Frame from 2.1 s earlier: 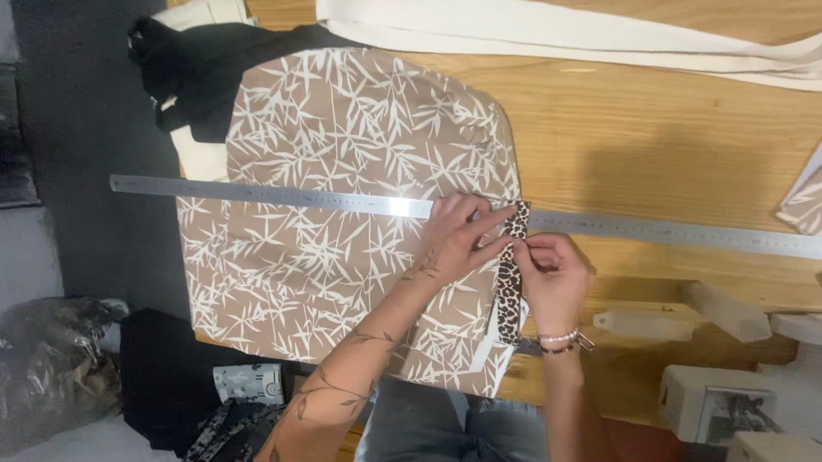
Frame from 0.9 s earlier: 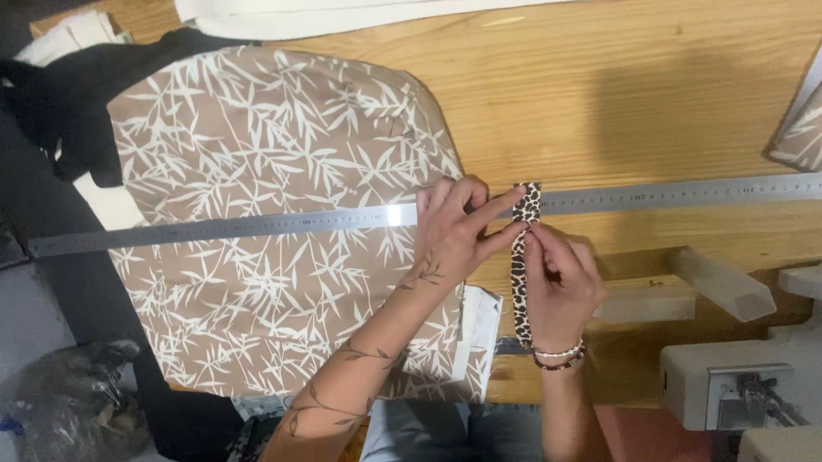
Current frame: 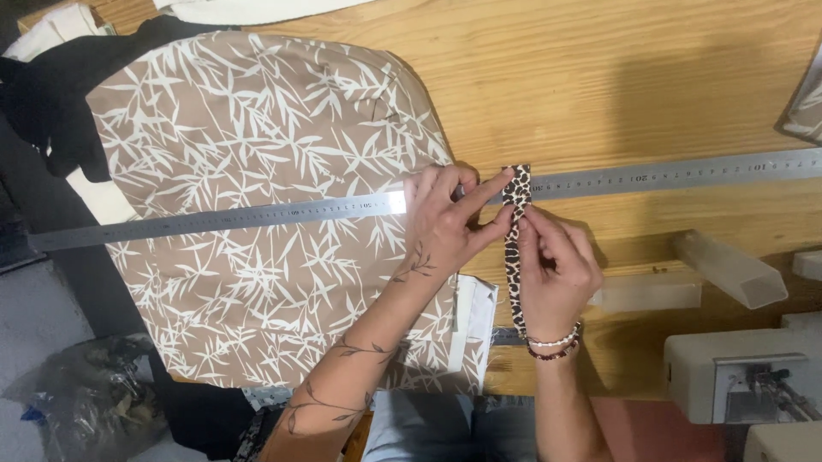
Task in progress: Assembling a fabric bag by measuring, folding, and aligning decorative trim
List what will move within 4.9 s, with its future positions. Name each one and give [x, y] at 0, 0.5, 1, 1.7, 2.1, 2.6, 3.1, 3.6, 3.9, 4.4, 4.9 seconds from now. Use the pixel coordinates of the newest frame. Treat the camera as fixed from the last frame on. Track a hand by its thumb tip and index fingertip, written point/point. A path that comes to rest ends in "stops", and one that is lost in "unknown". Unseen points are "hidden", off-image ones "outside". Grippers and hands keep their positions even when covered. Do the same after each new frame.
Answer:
leopard-print fabric strip: [514, 248] [518, 240] [677, 264] outside outside outside outside outside outside outside outside
left hand: [511, 207]/[513, 174] [510, 201]/[510, 167] [727, 258]/[780, 189] outside outside outside outside outside outside outside outside
right hand: [526, 221]/[530, 208] [526, 213]/[535, 207] [691, 264]/[718, 257] outside outside outside outside outside outside outside outside

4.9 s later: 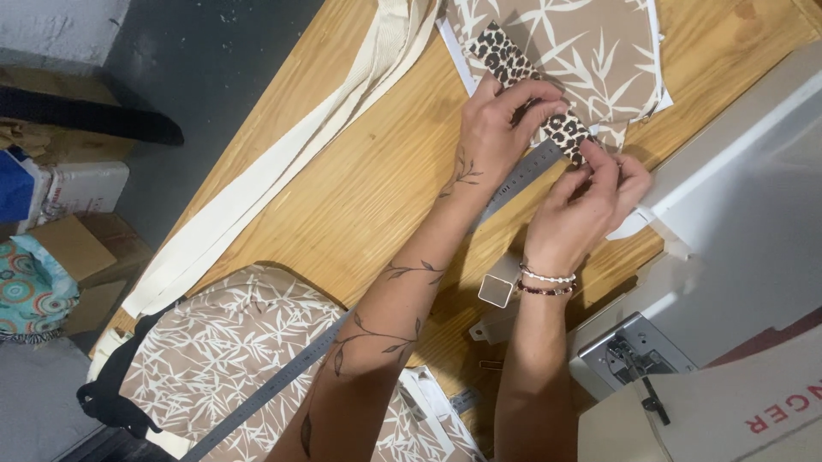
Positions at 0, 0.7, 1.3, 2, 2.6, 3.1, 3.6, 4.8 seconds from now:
leopard-print fabric strip: [542, 105] [538, 104] [397, 393] [530, 445] outside outside outside outside
small rectangular metal ring: [491, 364] hidden hidden [492, 396] outside outside outside outside
left hand: [563, 104]/[558, 90] [563, 108]/[559, 93] [437, 434]/[403, 450] [505, 397]/[497, 385] outside outside outside outside
right hand: [588, 179]/[585, 146] [592, 169]/[589, 136] [393, 424]/[392, 418] [525, 451]/[523, 441] outside outside outside outside

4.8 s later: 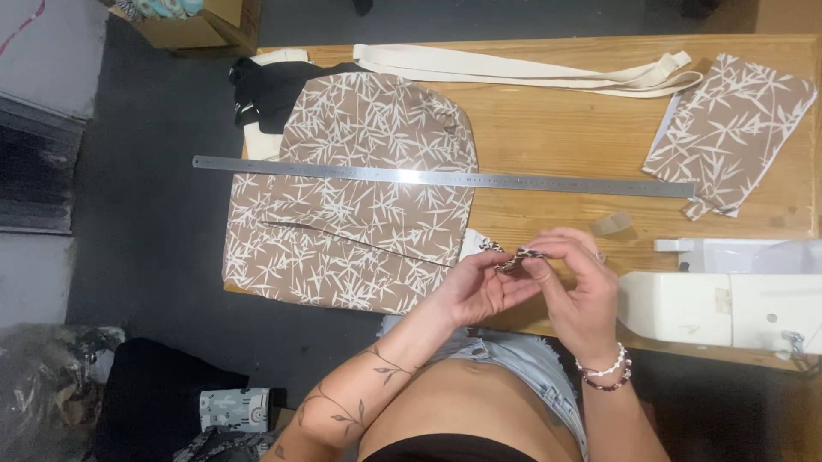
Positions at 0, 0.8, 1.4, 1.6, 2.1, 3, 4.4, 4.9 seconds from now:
leopard-print fabric strip: [514, 258] [494, 250] [504, 264] [465, 236] [458, 242] [452, 268] [457, 276] [466, 263]
small rectangular metal ring: [516, 259] hidden hidden hidden [499, 258] [494, 285] [506, 294] [505, 269]
left hand: [511, 256]/[528, 259] [460, 218]/[482, 223] [533, 307]/[509, 214] [504, 263]/[501, 228] [489, 252]/[493, 246] [431, 239]/[442, 253] [488, 282]/[443, 267] [434, 250]/[455, 243]
right hand: [528, 254]/[526, 254] [578, 276]/[562, 281] [533, 300]/[546, 259] [531, 264]/[555, 239] [498, 268]/[504, 261] [501, 283]/[507, 282] [511, 291]/[519, 292] [514, 270]/[514, 259]

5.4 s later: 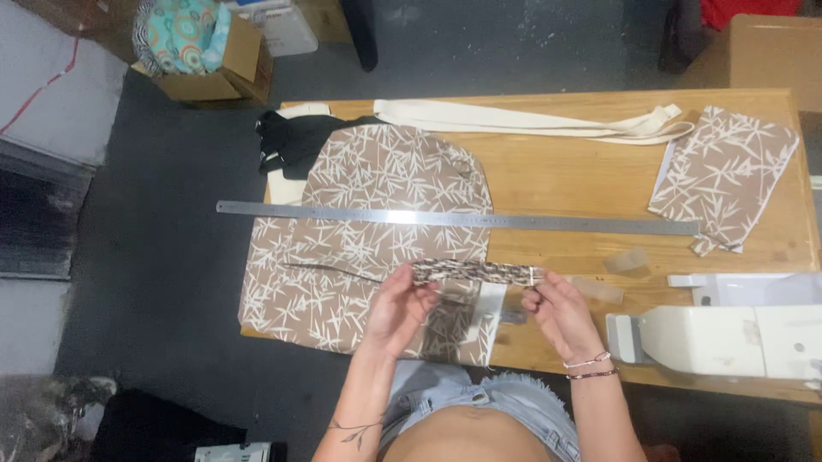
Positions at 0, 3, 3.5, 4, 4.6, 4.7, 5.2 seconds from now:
leopard-print fabric strip: [475, 272] outside hidden hidden hidden hidden hidden
long steel ruler: [456, 219] [456, 219] [456, 219] [456, 219] [470, 222] [472, 230] [470, 193]
right hand: [534, 285]/[534, 273] outside unknown

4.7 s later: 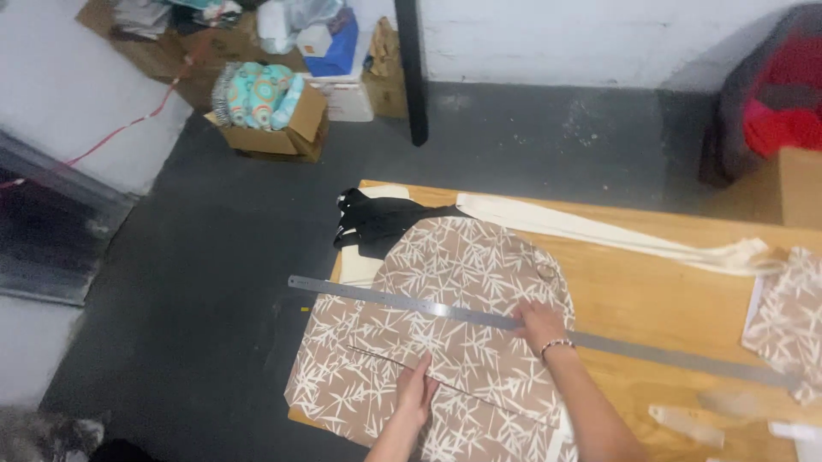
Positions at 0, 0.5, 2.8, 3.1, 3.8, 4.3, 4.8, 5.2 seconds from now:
leopard-print fabric strip: hidden hidden outside outside [458, 428] [426, 424] [430, 432] [440, 433]
long steel ruler: [533, 329] [545, 296] [574, 288] stops
rounded bamboo-print fabric panel: [466, 314] [469, 302] [495, 305] stops
left hand: [428, 353]/[423, 359] [443, 348]/[441, 347] outside outside [456, 424]/[465, 401] [432, 407]/[436, 399] [422, 438]/[430, 409] [432, 440]/[432, 427]
right hand: [515, 330]/[518, 315] [529, 291]/[523, 285] outside outside [465, 432]/[480, 420] [440, 424]/[446, 399] [459, 420]/[452, 399] [451, 454]/[461, 425]

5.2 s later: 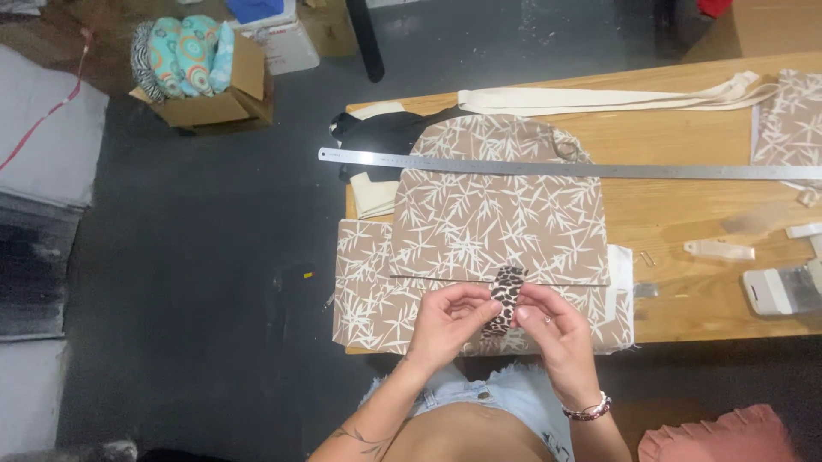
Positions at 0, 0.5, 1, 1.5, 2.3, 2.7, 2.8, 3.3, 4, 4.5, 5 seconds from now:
leopard-print fabric strip: [502, 300] [464, 300] [474, 284] [502, 298] [509, 338] [520, 339] [522, 340] [511, 328] [492, 326] [506, 324] [511, 326]
left hand: [498, 306]/[493, 297] [437, 271]/[434, 260] [423, 269]/[412, 287] [469, 295]/[467, 270] [498, 312]/[496, 300] [513, 317]/[511, 298] [515, 318]/[512, 298] [506, 316]/[501, 300] [494, 303]/[488, 306] [484, 313]/[491, 322] [492, 322]/[497, 316]
right hand: [519, 314]/[519, 289] [511, 338]/[508, 324] [540, 303]/[537, 303] [522, 314]/[523, 302] [514, 323]/[520, 304] [529, 327]/[533, 307] [529, 327]/[533, 308] [505, 335]/[510, 310] [506, 331]/[499, 328] [497, 325]/[502, 318] [503, 325]/[503, 318]

